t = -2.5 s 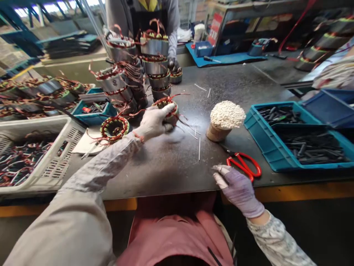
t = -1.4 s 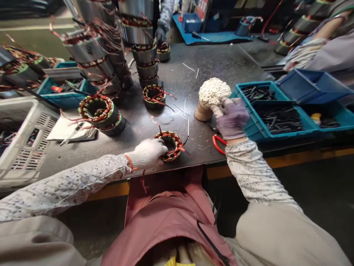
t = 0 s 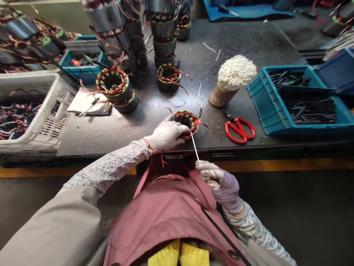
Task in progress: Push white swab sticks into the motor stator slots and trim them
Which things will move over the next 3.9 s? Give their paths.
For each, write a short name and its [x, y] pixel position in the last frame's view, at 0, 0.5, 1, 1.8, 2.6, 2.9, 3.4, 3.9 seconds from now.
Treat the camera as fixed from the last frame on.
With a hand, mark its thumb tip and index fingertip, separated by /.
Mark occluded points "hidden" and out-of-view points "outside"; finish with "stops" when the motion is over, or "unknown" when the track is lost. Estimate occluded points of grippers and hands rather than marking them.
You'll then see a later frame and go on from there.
white swab stick: [195, 147] [191, 151] [186, 149] [185, 140] [185, 139] [185, 140] [189, 132] [193, 122]
left hand: [184, 139]/[187, 133] [181, 138]/[187, 126] [182, 137]/[187, 126] [183, 133]/[186, 130] [184, 133]/[187, 134] [184, 133]/[187, 134] [184, 136]/[188, 130] [182, 141]/[191, 129]
right hand: [204, 176]/[202, 175] [204, 171]/[200, 168] [197, 169]/[194, 164] [187, 146]/[187, 145] [185, 140]/[185, 143] [185, 140]/[185, 143] [186, 142]/[187, 144] [209, 113]/[207, 122]

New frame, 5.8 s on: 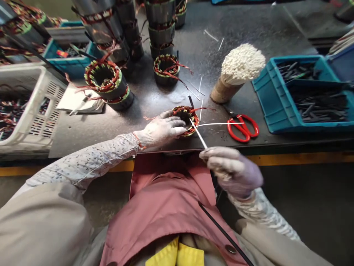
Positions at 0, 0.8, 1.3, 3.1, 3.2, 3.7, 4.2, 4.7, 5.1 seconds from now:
white swab stick: [220, 123] [224, 116] [224, 115] [217, 97] [217, 97] [214, 86] [211, 89] [213, 85] [211, 88]
white swab stick: [199, 134] [187, 139] [189, 137] [213, 130] [200, 131] [225, 119] stops
white swab stick: hidden hidden hidden hidden [207, 132] [193, 150] [191, 145] [192, 148] [189, 148]
left hand: [179, 134]/[186, 132] [186, 130]/[189, 122] [188, 131]/[191, 133] [173, 129]/[181, 129] [176, 127]/[182, 129] [183, 136]/[189, 129] [185, 136]/[191, 125] [186, 135]/[190, 127] [186, 135]/[190, 128]
right hand: [209, 166]/[208, 163] [188, 144]/[187, 142] [188, 138]/[188, 141] unknown

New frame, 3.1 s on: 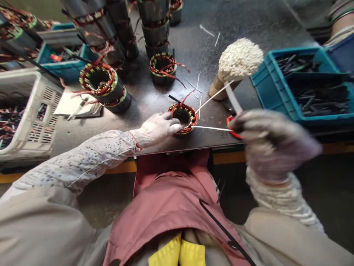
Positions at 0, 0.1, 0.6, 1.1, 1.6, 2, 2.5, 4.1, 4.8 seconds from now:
copper-wound motor stator: [183, 119] [183, 119] [185, 120] [185, 121] [185, 119] [185, 119] [184, 121] [182, 120] [179, 125]
red-handled scissors: [232, 124] [232, 124] [232, 124] [232, 124] [232, 124] [232, 124] [232, 124] [232, 124] [221, 157]
white swab stick: [215, 95] [215, 96] [210, 84] [208, 88] [210, 84] [208, 86] [208, 89] [215, 84] [198, 93]
white swab stick: [212, 129] [199, 130] [222, 115] [221, 116] [221, 114] [221, 114] [221, 117] [231, 115] [217, 117]
white swab stick: hidden [206, 132] [193, 150] [190, 146] [192, 148] [189, 148] [188, 139] hidden [198, 146]
left hand: [172, 130]/[180, 129] [174, 128]/[181, 129] [183, 136]/[188, 129] [184, 136]/[189, 124] [185, 135]/[189, 127] [185, 135]/[189, 127] [183, 133]/[188, 119] [182, 137]/[187, 130] [180, 143]/[181, 132]

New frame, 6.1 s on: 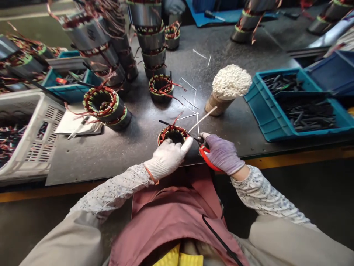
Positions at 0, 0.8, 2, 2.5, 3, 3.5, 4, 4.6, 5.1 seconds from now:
copper-wound motor stator: [173, 140] [163, 130] [81, 87] stops
copper-wound motor stator: [161, 89] [161, 89] [158, 84] [165, 116] [168, 133] [168, 132] [172, 132] [170, 134] [174, 132]
red-handled scissors: [205, 151] [222, 156] [224, 133] [233, 136] stops
white swab stick: [202, 119] [188, 116] stops
left hand: [182, 157]/[190, 138] [165, 136]/[166, 109] [155, 106]/[158, 84] [168, 125]/[171, 108] [133, 121]/[135, 126] [168, 149]/[173, 135] [167, 146]/[174, 135] [169, 148]/[168, 142] [173, 149]/[177, 141]
right hand: [202, 146]/[201, 134] [215, 151]/[215, 143] [228, 137]/[224, 131] [199, 132]/[198, 121] [188, 120]/[189, 129] [234, 111]/[238, 105] [227, 89]/[230, 87] [249, 76]/[224, 83] [209, 152]/[203, 148]

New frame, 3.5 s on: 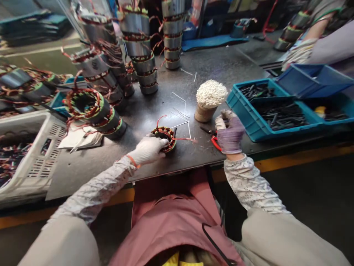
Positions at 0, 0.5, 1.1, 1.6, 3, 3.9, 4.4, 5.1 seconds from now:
copper-wound motor stator: [164, 140] [166, 140] [165, 142] [169, 140] hidden [170, 139] stops
white swab stick: hidden hidden hidden [185, 146] [176, 159] [178, 150] [174, 152] [182, 155]
left hand: [164, 155]/[168, 143] [163, 153]/[168, 143] [164, 155]/[164, 149] [168, 155]/[172, 148] unknown
right hand: [217, 117]/[219, 112] [208, 100]/[211, 98] [220, 90]/[204, 96] [195, 153]/[192, 151] [175, 162]/[175, 159] [174, 151]/[177, 151] [184, 162]/[185, 172] [174, 152]/[170, 150]

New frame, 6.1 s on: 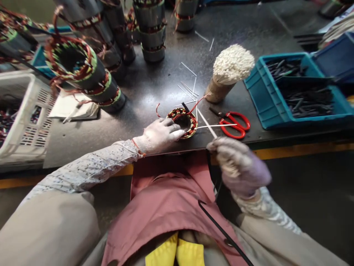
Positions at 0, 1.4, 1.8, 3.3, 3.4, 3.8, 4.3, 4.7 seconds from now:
white swab stick: [216, 126] [216, 126] [217, 125] [223, 124] [217, 126] [216, 120] [216, 101] [215, 95]
white swab stick: [207, 124] [184, 142] [185, 137] [180, 153] [185, 153] [199, 156] [215, 134] [226, 126]
white swab stick: hidden hidden hidden hidden hidden hidden [215, 128] [193, 153]
left hand: [176, 136]/[185, 133] [182, 136]/[185, 137] [182, 136]/[185, 137] [162, 120]/[173, 121] [165, 125]/[171, 124] [168, 133]/[171, 135] [179, 135]/[183, 135] [184, 138]/[188, 131]
right hand: [217, 150]/[211, 143] [182, 143]/[184, 146] [182, 141]/[184, 145] [206, 125]/[200, 118] [247, 86]/[249, 80] [229, 75]/[235, 74] [225, 169]/[222, 166] [202, 180]/[202, 180]

